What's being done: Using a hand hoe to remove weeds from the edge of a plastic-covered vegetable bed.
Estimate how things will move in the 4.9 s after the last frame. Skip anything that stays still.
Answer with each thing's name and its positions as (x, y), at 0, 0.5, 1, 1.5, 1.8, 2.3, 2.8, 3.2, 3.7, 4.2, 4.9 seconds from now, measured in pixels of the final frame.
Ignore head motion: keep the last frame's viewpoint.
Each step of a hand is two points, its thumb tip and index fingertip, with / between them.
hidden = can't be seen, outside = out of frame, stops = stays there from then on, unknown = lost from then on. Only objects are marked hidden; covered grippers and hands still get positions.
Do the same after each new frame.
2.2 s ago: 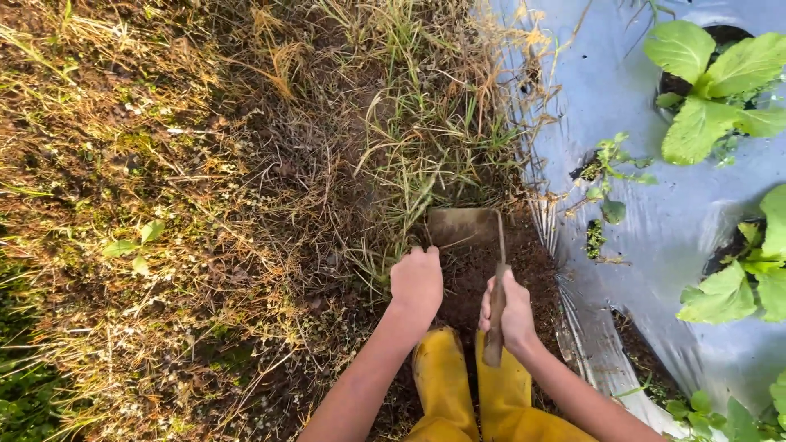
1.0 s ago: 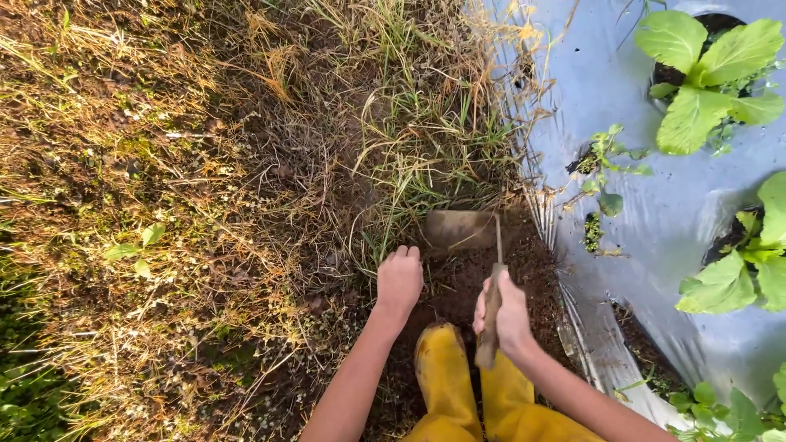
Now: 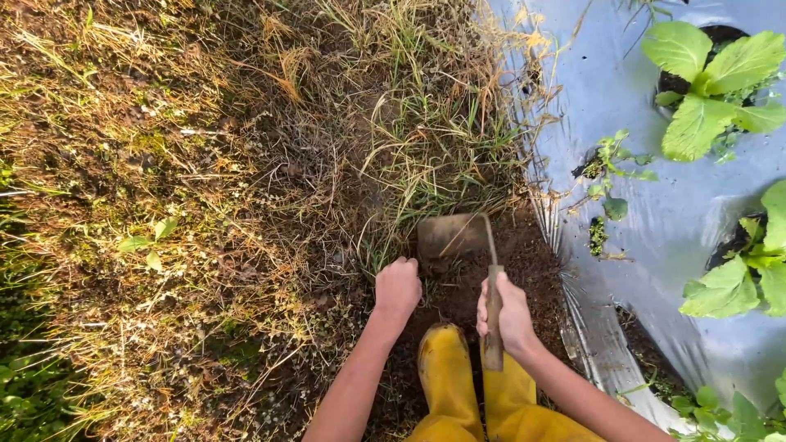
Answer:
hand hoe with wooden handle: (493, 253) (504, 250) (541, 240) (527, 248) (530, 237) (507, 251) (505, 255) (508, 256) (525, 240) (535, 232) (481, 234)
left hand: (412, 279)/(410, 274) (403, 282)/(402, 286) (433, 260)/(432, 252) (447, 281)/(449, 277) (434, 286)/(434, 282) (420, 287)/(415, 283) (420, 285)/(413, 280) (421, 285)/(416, 282) (427, 283)/(418, 273) (429, 284)/(420, 274) (405, 242)/(394, 232)
right hand: (503, 276)/(485, 296) (513, 275)/(492, 294) (541, 267)/(516, 281) (534, 269)/(509, 284) (531, 259)/(508, 275) (516, 274)/(496, 292) (514, 280)/(496, 298) (514, 275)/(495, 298) (532, 262)/(510, 281) (536, 255)/(514, 272) (488, 254)/(472, 275)

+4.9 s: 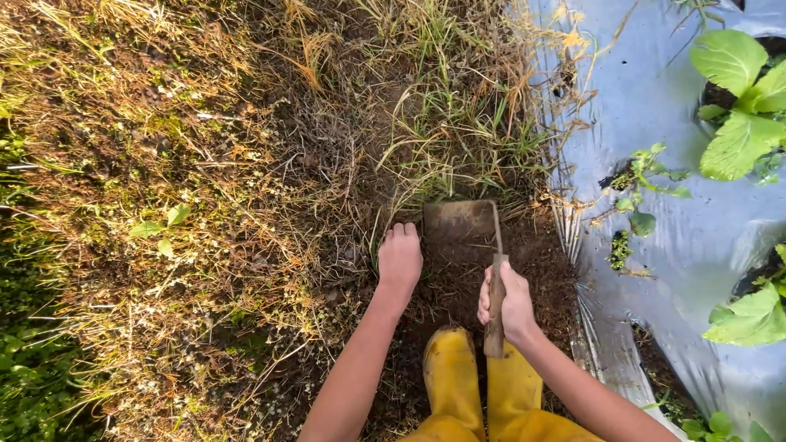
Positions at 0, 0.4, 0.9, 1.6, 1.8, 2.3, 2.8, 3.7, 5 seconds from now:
hand hoe with wooden handle: (497, 241) (476, 231) (477, 239) (524, 216) (482, 244) (478, 238) (483, 231) (476, 237) (459, 256)
left hand: (416, 242)/(406, 230) (414, 248)/(408, 242) (413, 252)/(409, 247) (415, 256)/(409, 250) (414, 256)/(410, 250) (413, 256)/(409, 253) (412, 259)/(408, 257) (411, 264)/(407, 262) (410, 278)/(408, 275)
right hand: (502, 262)/(485, 282) (485, 253)/(469, 272) (486, 263)/(465, 281) (524, 244)/(494, 255) (488, 269)/(467, 287) (494, 261)/(471, 282) (497, 249)/(473, 272) (492, 255)/(469, 277) (474, 274)/(456, 297)

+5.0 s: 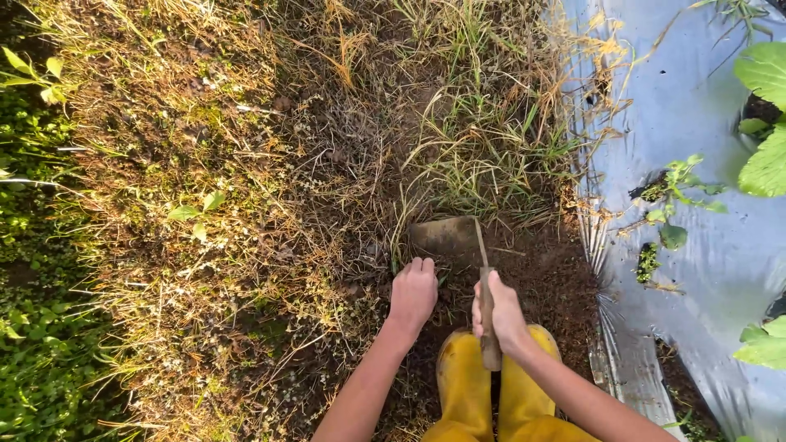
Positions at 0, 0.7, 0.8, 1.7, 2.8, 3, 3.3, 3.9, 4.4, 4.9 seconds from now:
hand hoe with wooden handle: (483, 255) (505, 230) (509, 225) (498, 244) (504, 228) (477, 240) (505, 218) (491, 230) (505, 224) (493, 243)
clump of green grass weeds: (398, 243) (398, 243) (398, 243) (398, 243) (398, 243) (398, 243) (398, 243) (398, 243) (398, 243) (397, 270)
left hand: (429, 276)/(428, 273) (427, 285)/(426, 284) (429, 286)/(426, 283) (431, 291)/(430, 285) (432, 294)/(432, 289) (435, 295)/(433, 289) (437, 298)/(436, 293) (440, 299)/(437, 295) (442, 305)/(439, 302) (433, 315)/(413, 308)
right hand: (497, 274)/(477, 296) (516, 249)/(494, 272) (519, 243)/(495, 267) (511, 256)/(500, 287) (514, 244)/(498, 271) (493, 257)/(477, 285) (517, 235)/(496, 263) (503, 246)/(483, 274) (518, 239)/(498, 267) (508, 250)/(506, 285)

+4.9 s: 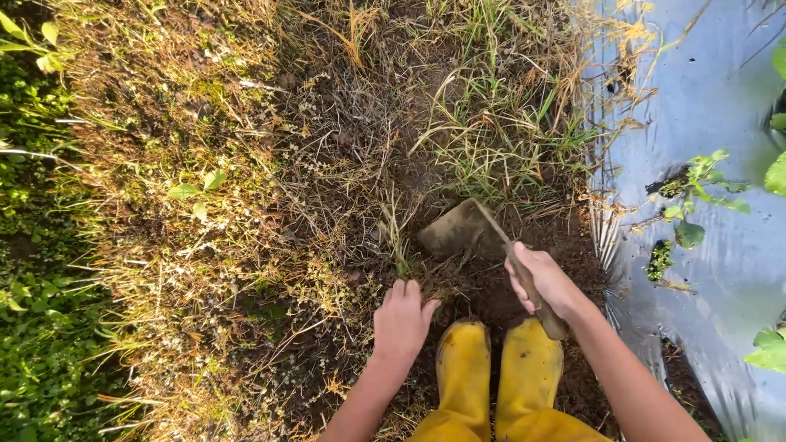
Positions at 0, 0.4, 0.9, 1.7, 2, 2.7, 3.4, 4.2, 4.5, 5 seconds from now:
hand hoe with wooden handle: (501, 235) (517, 225) (550, 205) (495, 223) (497, 223) (527, 210) (473, 224) (532, 228) (488, 228) (497, 222)
clump of green grass weeds: (403, 259) (416, 263) (455, 248) (439, 250) (443, 256) (477, 252) (503, 255) hidden hidden hidden
left hand: (435, 305)/(415, 297) (454, 308)/(418, 288) (471, 299)/(460, 266) (433, 277)/(423, 248) (424, 274)/(423, 272) (478, 273)/(483, 269) (494, 305)/(507, 282) (516, 322)/(531, 313) (505, 322)/(517, 315) (508, 325)/(517, 320)
right hand: (516, 243)/(512, 277) (532, 238)/(523, 270) (569, 226)/(541, 255) (499, 241)/(497, 266) (498, 245)/(495, 263) (537, 231)/(521, 251) (489, 242)/(500, 262) (547, 247)/(542, 273) (501, 243)/(514, 273) (507, 236)/(516, 269)

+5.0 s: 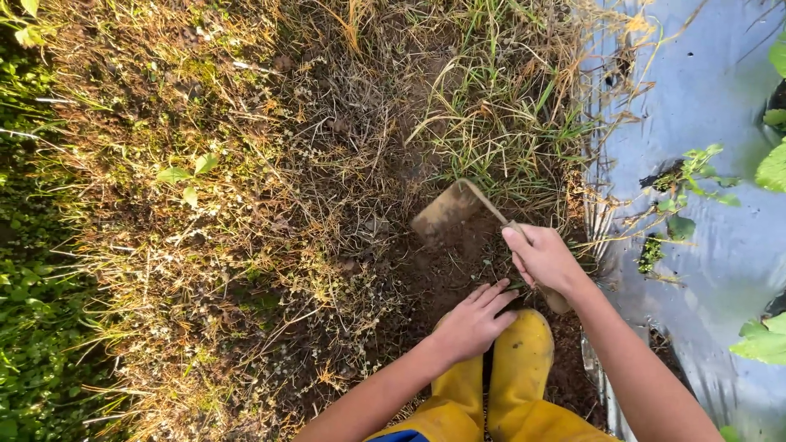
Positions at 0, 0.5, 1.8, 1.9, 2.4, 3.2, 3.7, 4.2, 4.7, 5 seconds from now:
hand hoe with wooden handle: (497, 215) (505, 213) (577, 284) (579, 285) (627, 224) (669, 236) (674, 233) (668, 230) (726, 250) (714, 207)
left hand: (505, 319)/(514, 314) (504, 319)/(512, 313) (536, 306)/(559, 271) (532, 297)/(563, 277) (530, 303)/(552, 281) (542, 246)/(549, 239) (530, 224)/(553, 199) (544, 210)/(547, 195) (545, 205)/(545, 197) (554, 202)/(551, 195)
right hand: (507, 230)/(516, 262) (519, 232)/(521, 257) (581, 306)/(574, 331) (582, 308)/(573, 332) (627, 245)/(598, 262) (645, 267)/(614, 277) (647, 265)/(619, 272) (637, 262)/(613, 270) (689, 283)/(676, 309) (674, 245)/(659, 275)

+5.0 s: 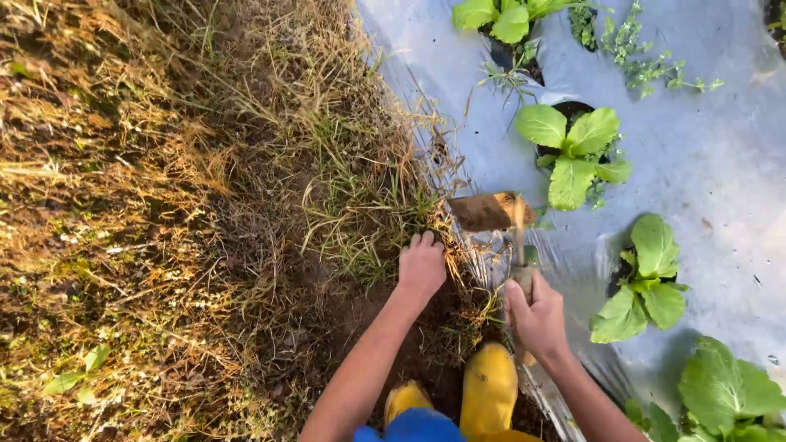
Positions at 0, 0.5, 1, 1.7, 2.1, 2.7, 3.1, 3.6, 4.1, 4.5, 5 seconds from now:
hand hoe with wooden handle: (518, 246) (495, 229) (484, 237) (476, 240) (477, 244) (484, 238) (478, 240) (458, 250) (455, 241) (444, 236) (448, 253)
left hand: (440, 259)/(436, 254) (405, 266)/(403, 263) (433, 271)/(422, 243) (433, 258)/(424, 251) (415, 258)/(422, 255) (417, 263)/(410, 261) (410, 261)/(406, 260) (404, 258)/(399, 260) (411, 270)/(404, 256) (407, 276)/(407, 273) (405, 274)/(408, 270)
right hand: (507, 281)/(506, 307) (491, 263)/(493, 287) (476, 266)/(473, 291) (469, 263)/(465, 290) (473, 270)/(470, 293) (475, 263)/(466, 285) (464, 267)/(467, 296) (462, 270)/(450, 295) (457, 258)/(444, 274) (448, 253)/(437, 271) (452, 272)/(441, 292)

